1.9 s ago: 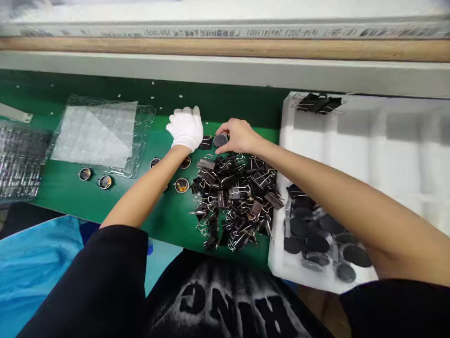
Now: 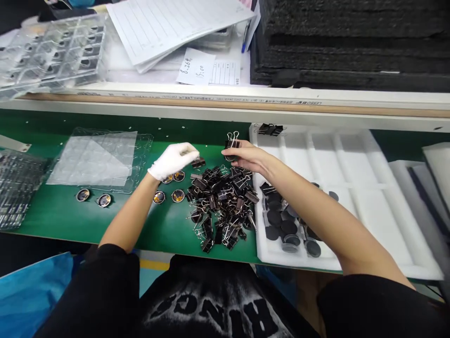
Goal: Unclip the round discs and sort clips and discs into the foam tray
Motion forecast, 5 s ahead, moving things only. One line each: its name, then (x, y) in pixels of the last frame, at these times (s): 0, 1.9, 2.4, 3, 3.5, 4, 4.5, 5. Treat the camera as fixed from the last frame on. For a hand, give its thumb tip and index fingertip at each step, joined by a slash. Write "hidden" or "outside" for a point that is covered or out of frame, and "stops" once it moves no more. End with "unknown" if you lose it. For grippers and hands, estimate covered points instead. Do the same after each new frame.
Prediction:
dark round disc: (231, 153) hidden (206, 143) hidden hidden hidden hidden hidden
black binder clip: (232, 143) hidden (212, 144) hidden hidden hidden hidden hidden
black binder clip: (198, 162) (198, 157) (199, 143) (258, 132) hidden hidden hidden hidden
left hand: (198, 154)/(197, 158) (198, 139)/(192, 133) (202, 146)/(200, 138) (261, 140)/(249, 139) (265, 134)/(252, 131) (239, 154)/(232, 144) (170, 202)/(164, 185) (181, 200)/(176, 186)

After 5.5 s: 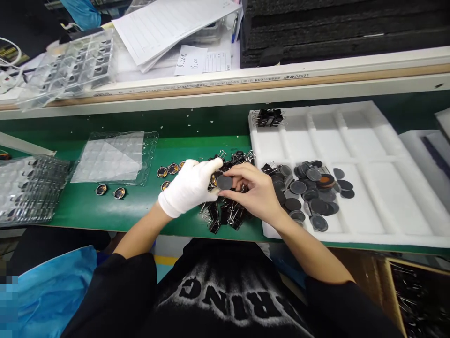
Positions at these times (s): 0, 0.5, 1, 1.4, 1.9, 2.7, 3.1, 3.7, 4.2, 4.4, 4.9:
dark round disc: (224, 182) (241, 181) (251, 172) (247, 178) (254, 178) (256, 159) (260, 156) (285, 149) (246, 175) (273, 161) (265, 173)
black binder clip: hidden hidden hidden (209, 155) (236, 175) (244, 161) (248, 158) (282, 160) (247, 186) (267, 175) (263, 186)
black binder clip: hidden hidden hidden hidden hidden hidden hidden hidden (236, 163) (247, 165) (251, 171)
left hand: (216, 188)/(220, 166) (235, 186)/(245, 162) (206, 166)/(202, 161) (213, 147)/(208, 150) (241, 181)/(216, 178) (237, 165)/(226, 174) (228, 151)/(224, 162) (218, 158)/(213, 158) (239, 146)/(243, 143) (242, 161)/(230, 167) (244, 176)/(224, 179)
right hand: (219, 192)/(221, 177) (238, 189)/(235, 179) (249, 173)/(248, 168) (242, 184)/(240, 176) (250, 187)/(245, 176) (251, 162)/(251, 155) (256, 155)/(256, 151) (284, 145)/(271, 153) (243, 179)/(237, 179) (271, 164)/(255, 160) (267, 171)/(253, 175)

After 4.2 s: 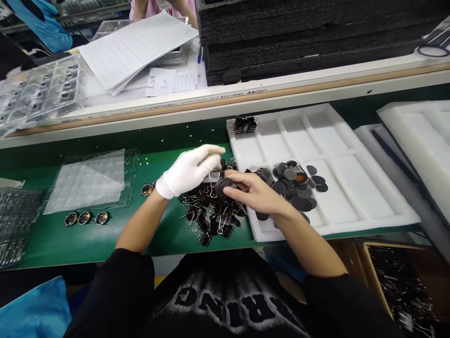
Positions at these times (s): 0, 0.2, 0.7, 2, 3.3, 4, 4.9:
dark round disc: (225, 187) (247, 172) (242, 183) (255, 183) hidden hidden hidden
black binder clip: (226, 198) (243, 185) (242, 196) hidden hidden hidden hidden
black binder clip: (215, 176) (226, 176) (231, 182) (250, 193) hidden hidden hidden
dark round disc: hidden hidden hidden hidden hidden (297, 170) (223, 181)
round metal case with orange center: (168, 181) (168, 181) (168, 181) (168, 181) (168, 181) (168, 181) (220, 185)
left hand: (216, 160)/(220, 155) (220, 173)/(212, 180) (225, 187)/(206, 192) (249, 182)/(239, 205) (227, 136)/(219, 140) (168, 193)/(161, 173) (228, 197)/(219, 155)
right hand: (222, 192)/(218, 191) (244, 175)/(231, 171) (243, 181)/(232, 185) (257, 182)/(249, 188) (284, 175)/(281, 167) (296, 164)/(294, 161) (224, 183)/(225, 176)

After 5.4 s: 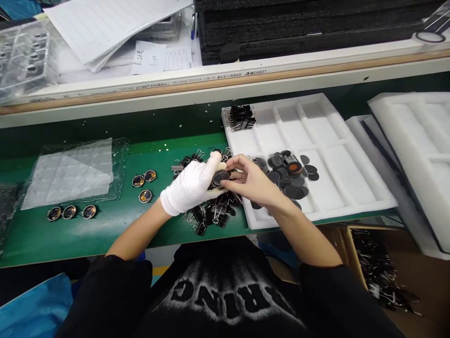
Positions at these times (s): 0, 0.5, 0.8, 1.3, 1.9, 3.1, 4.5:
dark round disc: (221, 177) (233, 177) (230, 179) (219, 173) (208, 185) (216, 181) (236, 161)
black binder clip: hidden hidden hidden (198, 162) (200, 160) (198, 157) (225, 170)
left hand: (223, 183)/(227, 152) (194, 164)/(193, 151) (179, 163)/(175, 166) (197, 155)/(191, 162) (192, 149)/(189, 159) (190, 145)/(186, 156) (218, 179)/(206, 190)
right hand: (220, 183)/(226, 171) (229, 172)/(227, 174) (229, 177)/(228, 172) (216, 172)/(213, 168) (206, 187)/(204, 182) (214, 183)/(211, 177) (234, 159)/(235, 153)

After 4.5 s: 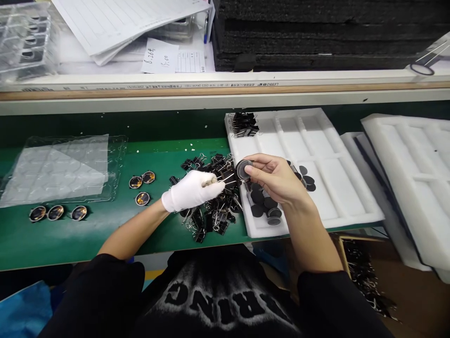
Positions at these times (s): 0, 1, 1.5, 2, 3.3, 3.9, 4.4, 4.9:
dark round disc: (244, 170) (272, 154) (246, 174) (222, 184) (237, 186) (240, 172) (250, 131) hidden
black binder clip: (231, 177) (271, 166) (253, 189) hidden (247, 196) (252, 173) (256, 133) (252, 137)
black binder clip: hidden hidden (186, 154) (229, 172) (231, 175) (235, 173) (244, 134) (243, 139)
left hand: (223, 186)/(209, 196) (193, 159)/(180, 164) (185, 150)/(177, 157) (191, 133)/(220, 148) (219, 147)/(222, 161) (219, 177)/(221, 161) (177, 169)/(183, 163) (159, 169)/(165, 163)
right hand: (244, 168)/(242, 161) (274, 148)/(257, 157) (244, 173)/(238, 170) (220, 189)/(216, 178) (233, 192)/(241, 178) (240, 175)/(232, 164) (247, 138)/(243, 133) (250, 154)/(247, 148)

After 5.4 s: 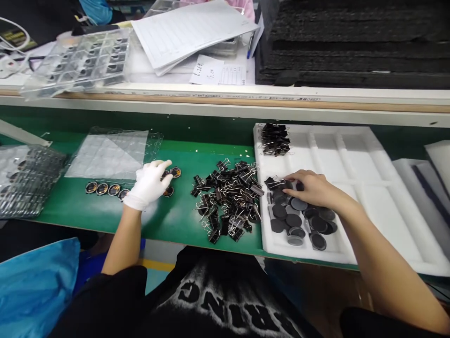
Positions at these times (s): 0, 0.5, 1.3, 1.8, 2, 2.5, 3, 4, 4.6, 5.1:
dark round disc: hidden (304, 176) (245, 197) (253, 195) (245, 198) (232, 194) (235, 198) (244, 186) (244, 186) (244, 192)
black binder clip: hidden hidden hidden (196, 181) (195, 177) (227, 182) (228, 181) (229, 180) (234, 180) (239, 203)
left hand: (170, 173)/(170, 162) (185, 175)/(180, 165) (227, 196)/(227, 169) (195, 174)/(194, 177) (191, 168)/(190, 167) (232, 171)/(232, 169) unknown
right hand: (285, 188)/(284, 182) (298, 174)/(299, 175) (248, 198)/(246, 189) (253, 193)/(250, 194) (243, 200)/(240, 195) (223, 200)/(220, 192) (231, 201)/(228, 194) (241, 190)/(241, 184) (241, 187)/(240, 185) (239, 189)/(235, 186)

